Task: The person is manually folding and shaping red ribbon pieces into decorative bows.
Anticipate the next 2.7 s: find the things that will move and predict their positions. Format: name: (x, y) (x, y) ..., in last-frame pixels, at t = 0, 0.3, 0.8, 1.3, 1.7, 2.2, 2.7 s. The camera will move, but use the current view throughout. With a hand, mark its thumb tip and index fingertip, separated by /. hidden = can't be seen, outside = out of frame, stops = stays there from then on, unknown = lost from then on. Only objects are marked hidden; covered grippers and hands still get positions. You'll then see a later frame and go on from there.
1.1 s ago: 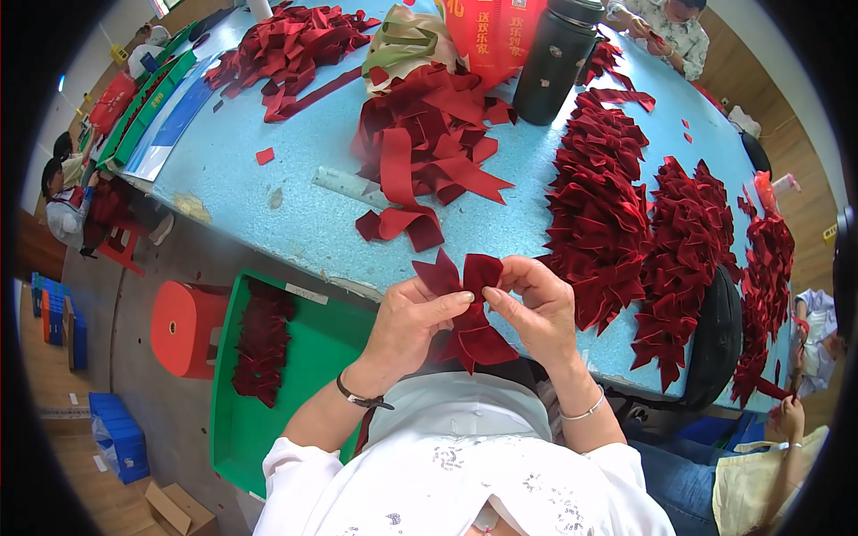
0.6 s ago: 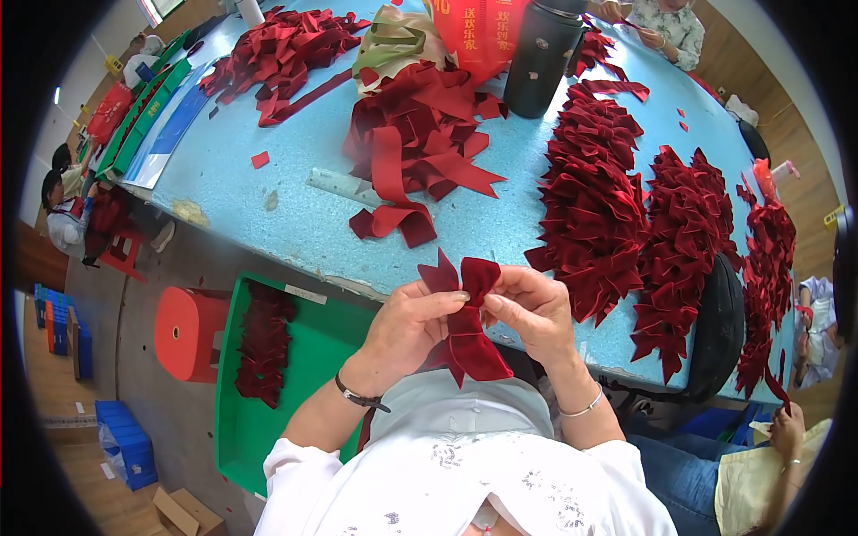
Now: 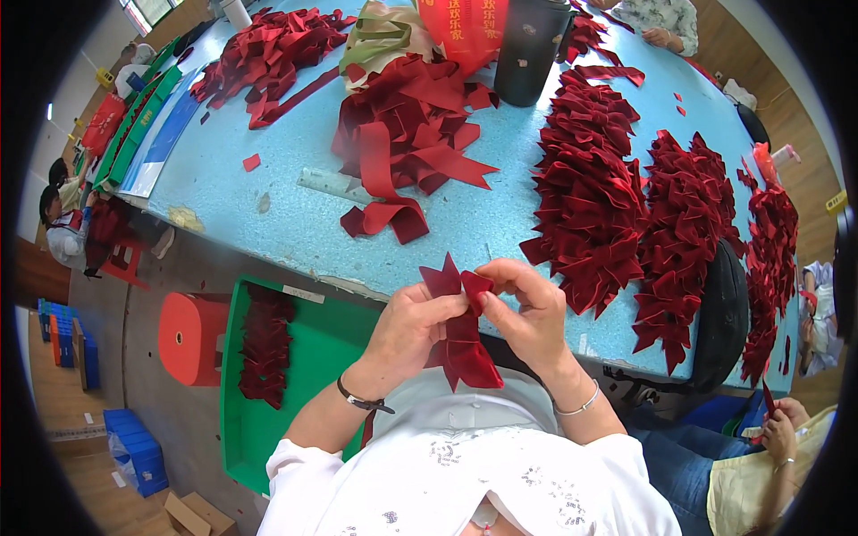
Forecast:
left hand: (457, 298)/(473, 295) (458, 297)/(465, 302) (465, 294)/(461, 301) (464, 297)/(465, 286) (470, 311)/(467, 295) (462, 306)/(455, 293) (470, 311)/(466, 293)
right hand: (480, 295)/(483, 268) (493, 292)/(490, 275) (492, 287)/(491, 271) (496, 283)/(496, 272) (487, 281)/(487, 272) stops

